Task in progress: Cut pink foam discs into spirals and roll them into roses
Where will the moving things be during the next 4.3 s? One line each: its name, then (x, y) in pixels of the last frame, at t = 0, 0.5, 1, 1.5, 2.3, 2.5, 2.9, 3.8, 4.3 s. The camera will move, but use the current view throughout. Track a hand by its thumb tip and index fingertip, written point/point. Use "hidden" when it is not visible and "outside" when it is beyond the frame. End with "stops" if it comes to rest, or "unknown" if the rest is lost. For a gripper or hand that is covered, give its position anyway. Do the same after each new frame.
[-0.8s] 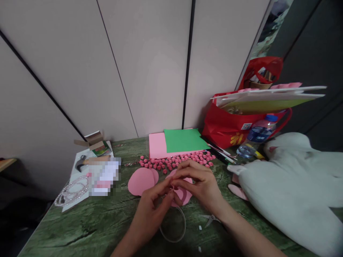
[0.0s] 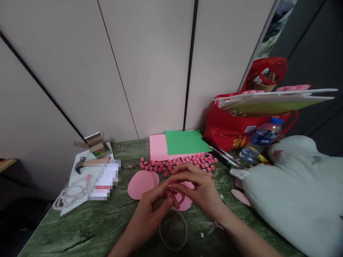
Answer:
left hand: (175, 198)/(179, 180) (179, 205)/(185, 207) (176, 198)/(178, 185) (170, 191)/(171, 184) (170, 192)/(175, 181) (173, 198)/(179, 182) (173, 198)/(176, 183) (166, 185)/(169, 182) (172, 192)/(179, 191)
right hand: (173, 184)/(170, 181) (170, 195)/(167, 192) (178, 191)/(174, 190) (176, 183)/(174, 179) (173, 186)/(169, 182) (170, 191)/(167, 186) (173, 185)/(169, 183) (175, 179)/(168, 179) (171, 192)/(172, 188)

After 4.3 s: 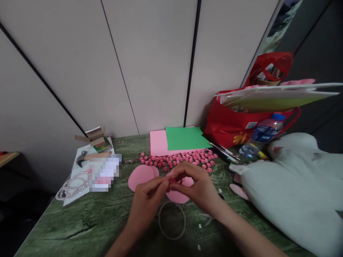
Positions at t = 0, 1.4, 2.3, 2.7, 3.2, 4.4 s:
pink foam spiral rose: (171, 181) (168, 177) (161, 174) (163, 176) (164, 176) (161, 173)
roll of thin tape: (172, 221) (172, 221) (172, 221) (172, 221) (172, 221) (166, 204)
left hand: (171, 183)/(178, 183) (167, 180)/(168, 175) (159, 174)/(160, 177) (162, 176)/(163, 178) (164, 178)/(163, 173) (162, 173)/(163, 170)
right hand: (170, 183)/(171, 180) (172, 173)/(174, 169) (164, 178)/(163, 178) (160, 182)/(160, 186) (164, 179)/(165, 184) (167, 193)/(169, 192)

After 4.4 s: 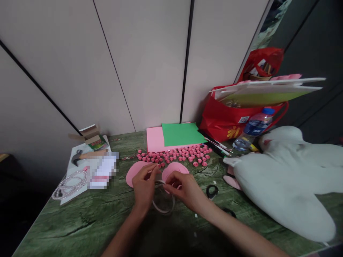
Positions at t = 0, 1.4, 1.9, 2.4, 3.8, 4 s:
pink foam spiral rose: (158, 168) hidden hidden hidden (169, 187) (168, 185)
roll of thin tape: (163, 197) (153, 192) (152, 192) (154, 197) (154, 222) (155, 218)
black-handled scissors: (213, 203) hidden hidden (213, 201) hidden (180, 215)
left hand: (159, 168)/(160, 165) (154, 165)/(152, 168) (153, 165)/(153, 166) (156, 167)/(155, 169) (171, 186)/(170, 188) (170, 185)/(169, 186)

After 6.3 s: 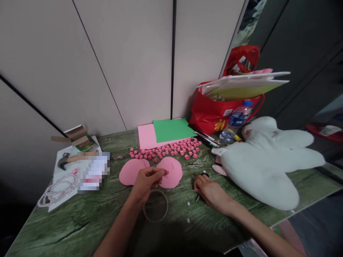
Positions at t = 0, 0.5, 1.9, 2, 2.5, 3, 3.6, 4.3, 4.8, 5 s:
pink foam spiral rose: (166, 172) (170, 174) (152, 164) (150, 164) (150, 163) (151, 163) (152, 163) stops
left hand: (165, 172)/(166, 173) (170, 174)/(169, 174) (151, 167)/(151, 163) (149, 166)/(149, 162) (148, 165)/(148, 163) (150, 164)/(151, 162) (151, 164)/(152, 161) stops
right hand: (197, 187)/(197, 190) (183, 182)/(187, 188) (151, 168)/(155, 166) (150, 166)/(154, 164) (151, 165)/(153, 167) (152, 166)/(151, 169) (151, 166)/(152, 169) (152, 165)/(154, 167) stops

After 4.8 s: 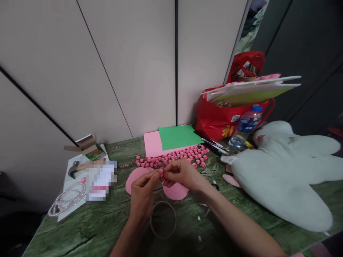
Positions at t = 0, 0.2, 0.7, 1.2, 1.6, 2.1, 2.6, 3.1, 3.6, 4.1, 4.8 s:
pink foam spiral rose: (161, 173) (162, 173) (161, 172) (161, 172) (163, 173) (163, 173) (160, 173) (156, 172) (157, 174) (157, 174) (170, 179)
left hand: (160, 173)/(161, 171) (160, 174)/(161, 171) (160, 174)/(161, 171) (160, 174)/(161, 171) (161, 175)/(162, 171) (162, 175)/(162, 172) (158, 174)/(159, 173) (153, 173)/(154, 171) (155, 174)/(156, 173) (155, 174)/(156, 172) (172, 180)/(171, 180)
right hand: (160, 176)/(162, 177) (160, 176)/(163, 177) (161, 176)/(162, 178) (162, 177)/(163, 178) (163, 177)/(164, 177) (162, 176)/(163, 178) (161, 176)/(162, 178) (168, 177)/(172, 185) (165, 175)/(159, 177) (165, 175)/(161, 177) (175, 179)/(170, 179)

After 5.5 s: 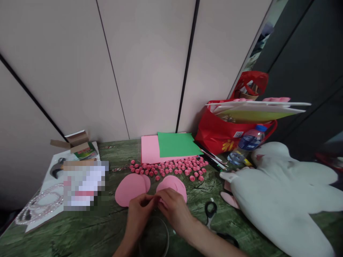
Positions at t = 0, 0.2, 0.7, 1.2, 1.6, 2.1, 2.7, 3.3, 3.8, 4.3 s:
pink foam spiral rose: (158, 198) (145, 179) (141, 169) (138, 162) (136, 157) stops
left hand: (160, 197)/(159, 199) (142, 188)/(143, 188) (116, 195)/(116, 190) (116, 194)/(116, 189) (116, 194)/(117, 188) (143, 200)/(145, 193) (162, 195)/(164, 190) (165, 194)/(166, 180) (168, 194)/(169, 179) (170, 186)/(170, 174)
right hand: (161, 201)/(155, 200) (148, 182)/(144, 181) (132, 155)/(134, 152) (133, 154)/(134, 150) (157, 152)/(157, 153) (181, 187)/(183, 182) (179, 191)/(179, 181) (178, 193)/(179, 184) (179, 192)/(178, 181) (179, 185)/(178, 179)

